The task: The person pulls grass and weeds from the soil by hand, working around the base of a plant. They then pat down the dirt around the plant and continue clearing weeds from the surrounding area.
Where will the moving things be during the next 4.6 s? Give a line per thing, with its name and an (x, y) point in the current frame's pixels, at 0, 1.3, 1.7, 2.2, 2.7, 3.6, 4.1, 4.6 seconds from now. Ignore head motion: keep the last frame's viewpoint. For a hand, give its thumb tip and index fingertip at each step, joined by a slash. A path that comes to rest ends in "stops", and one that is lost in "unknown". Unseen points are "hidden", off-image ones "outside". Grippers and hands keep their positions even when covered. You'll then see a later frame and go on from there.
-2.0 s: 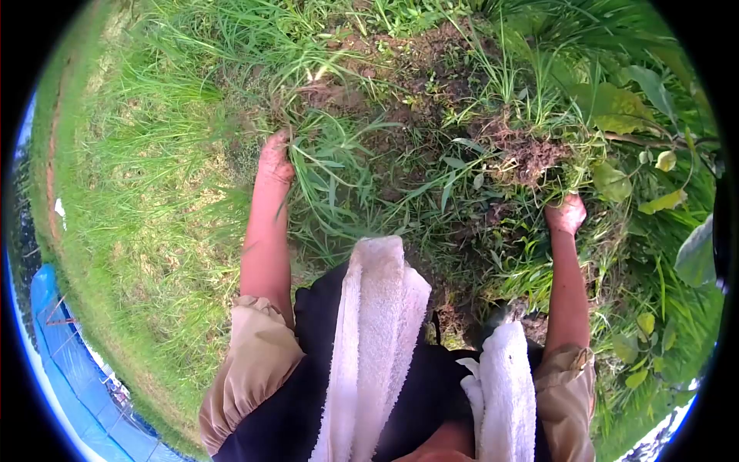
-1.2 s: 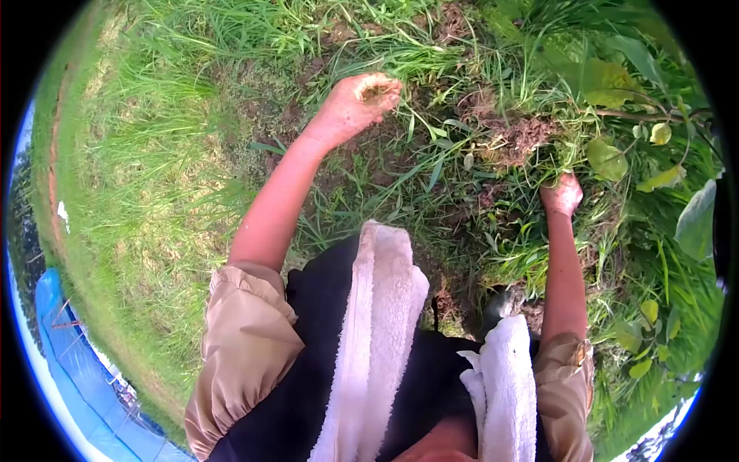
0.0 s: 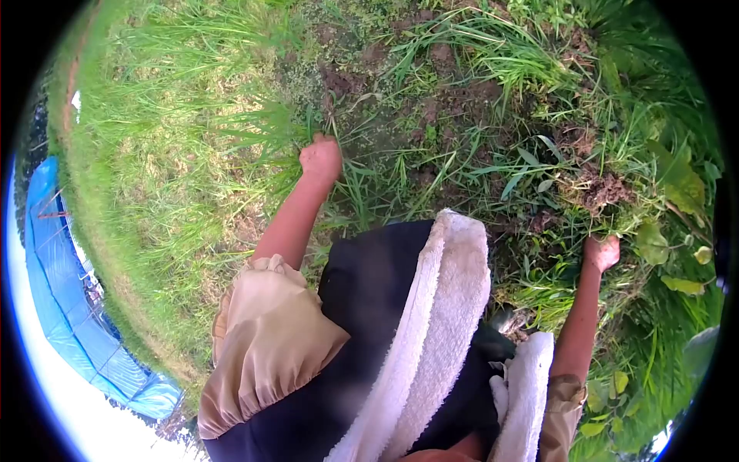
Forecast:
grass bunch with muddy roots: (303, 141) (303, 140) (338, 181) (301, 158) (351, 188) (318, 117) (298, 119) (305, 140)
left hand: (328, 152)/(326, 148) (320, 149)/(317, 139) (367, 185)/(363, 175) (307, 160)/(295, 154) (354, 189)/(362, 175) (324, 102)/(314, 91) (292, 108)/(287, 107) (294, 116)/(288, 114)

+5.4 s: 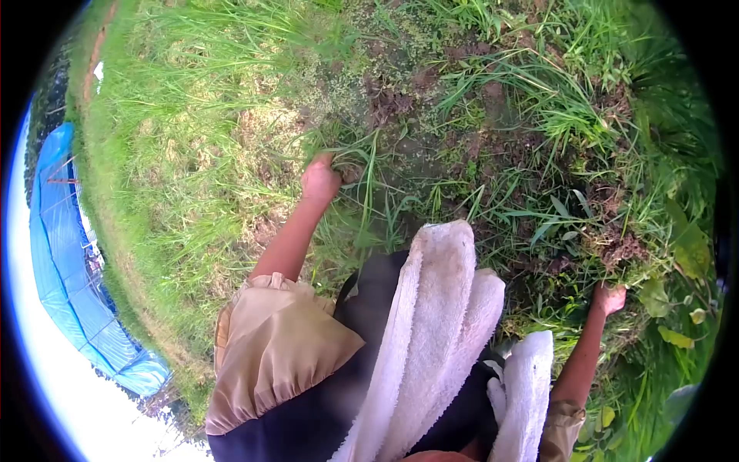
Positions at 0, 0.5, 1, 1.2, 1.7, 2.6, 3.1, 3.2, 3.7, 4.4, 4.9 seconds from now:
grass bunch with muddy roots: (343, 176) (329, 146) (403, 122) (556, 104) (558, 96) (558, 96) (558, 96) (558, 96) (558, 96) (558, 96) hidden
leafy green grass bunch: hidden hidden hidden (307, 201) (307, 201) (282, 185) (345, 229) (348, 226) (424, 223) (359, 172) (619, 213)
left hand: (339, 172)/(333, 153) (320, 125)/(320, 124) (418, 127)/(416, 120) (563, 120)/(547, 101) (339, 216)/(323, 201) (294, 196)/(287, 196) (336, 255)/(326, 250) (340, 253)/(338, 252) (390, 270)/(403, 259) (365, 175)/(361, 162) (583, 268)/(619, 222)
right hand: (606, 274)/(611, 285) (607, 275)/(612, 284) (607, 272)/(613, 281) (609, 274)/(614, 282) (607, 272)/(614, 283) (610, 273)/(615, 286) (609, 273)/(614, 285) (608, 273)/(614, 285) (607, 275)/(611, 283) (608, 270)/(612, 272) (585, 243)/(607, 214)

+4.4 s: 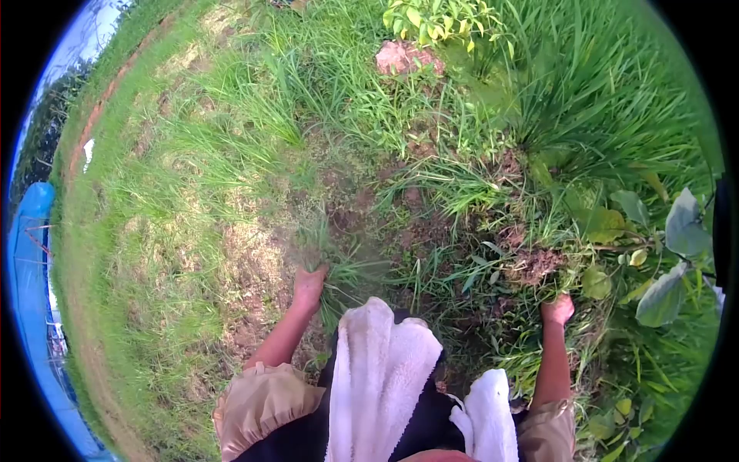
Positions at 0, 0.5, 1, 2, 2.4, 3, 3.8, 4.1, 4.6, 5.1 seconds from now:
leafy green grass bunch: (323, 263) (506, 231) (557, 217) (513, 233) (513, 233) hidden hidden hidden hidden hidden
left hand: (328, 263)/(324, 256) (494, 278)/(504, 234) (285, 229)/(275, 222) (279, 239)/(270, 231) (277, 237)/(266, 226) (281, 251)/(272, 238) (296, 217)/(295, 213) (294, 221)/(291, 215) stops
right hand: (548, 293)/(553, 293) (483, 258)/(504, 239) (562, 209)/(567, 192) (609, 223)/(608, 217) (537, 210)/(539, 207) (448, 153)/(454, 156) (478, 166)/(465, 157) (481, 136)/(469, 122) (490, 138)/(484, 115) (462, 186)/(462, 181)

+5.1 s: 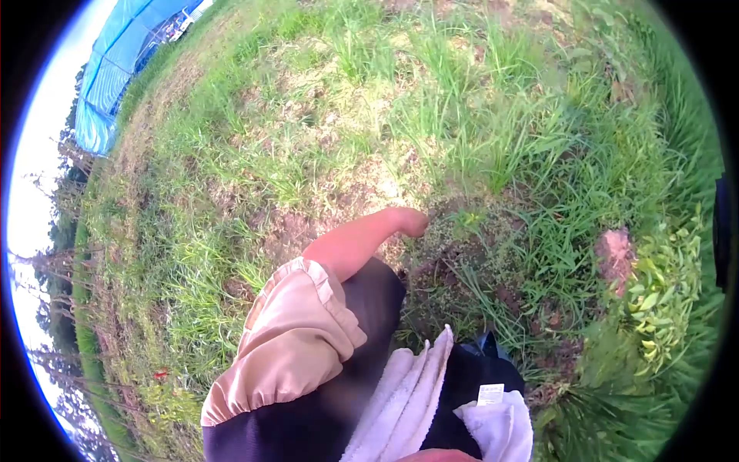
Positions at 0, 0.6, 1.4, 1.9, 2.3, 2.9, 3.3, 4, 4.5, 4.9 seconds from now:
left hand: (421, 235)/(422, 228) (429, 240)/(429, 232) (433, 240)/(433, 232) (423, 238)/(423, 231) (426, 240)/(425, 232) (421, 238)/(418, 231) (426, 239)/(426, 233) (423, 238)/(422, 232) (425, 239)/(423, 232) (433, 242)/(432, 234)
right hand: (511, 374)/(514, 372) (522, 384)/(524, 366) (569, 345)/(589, 337) (570, 343)/(584, 337) (563, 329)/(569, 320) (602, 318)/(605, 319) (610, 308)/(606, 312) (584, 324)/(594, 320) (580, 313)/(592, 307) (562, 297)/(565, 302)

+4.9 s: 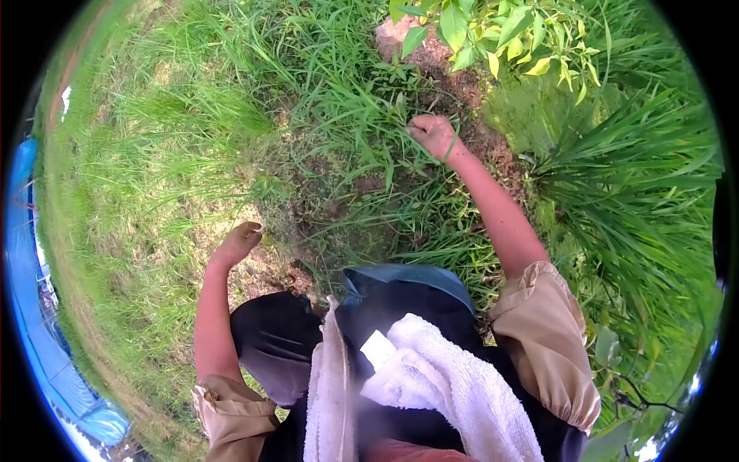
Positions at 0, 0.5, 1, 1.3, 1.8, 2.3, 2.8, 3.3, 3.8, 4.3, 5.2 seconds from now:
small green weed tuft: (430, 121) (441, 94) (461, 82) (433, 132) (473, 146) (439, 148) (428, 176) hidden hidden hidden hidden
small handful of grass blades: hidden hidden hidden hidden hidden hidden hidden (388, 140) (400, 133) (398, 120) (390, 123)
right hand: (408, 128)/(418, 128) (427, 77)/(432, 83) (445, 83)/(448, 87) (423, 140)/(420, 113) (471, 142)/(476, 125) (454, 178)/(446, 156) (431, 182)/(428, 166) (393, 177)/(386, 170) (402, 140)/(399, 130) (401, 127)/(389, 118) (392, 121)/(395, 116)

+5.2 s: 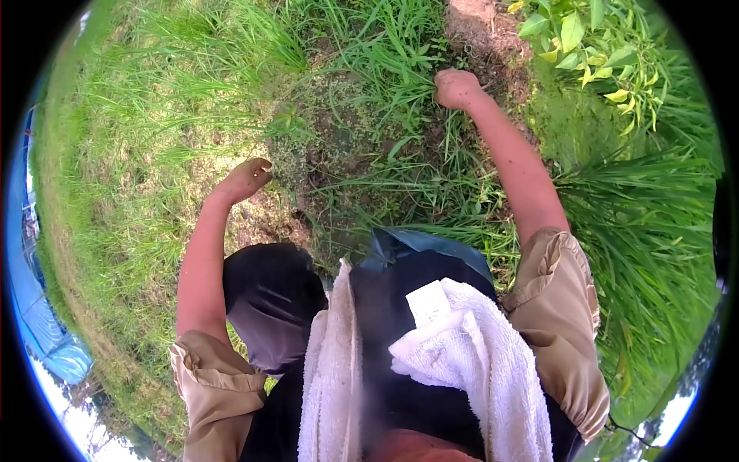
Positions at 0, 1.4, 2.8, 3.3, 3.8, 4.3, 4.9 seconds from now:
small handful of grass blades: (436, 92) (445, 174) stops
left hand: (269, 175)/(269, 165) (270, 175)/(269, 165) (278, 171)/(279, 160) (276, 169)/(276, 159) (334, 163)/(341, 152) (395, 115)/(394, 110) (400, 86)/(405, 87)
right hand: (440, 92)/(443, 88) (438, 159)/(451, 148) (438, 107)/(447, 106) (437, 94)/(436, 92) (471, 88)/(474, 86) (491, 104)/(488, 90) (480, 109)/(480, 97)

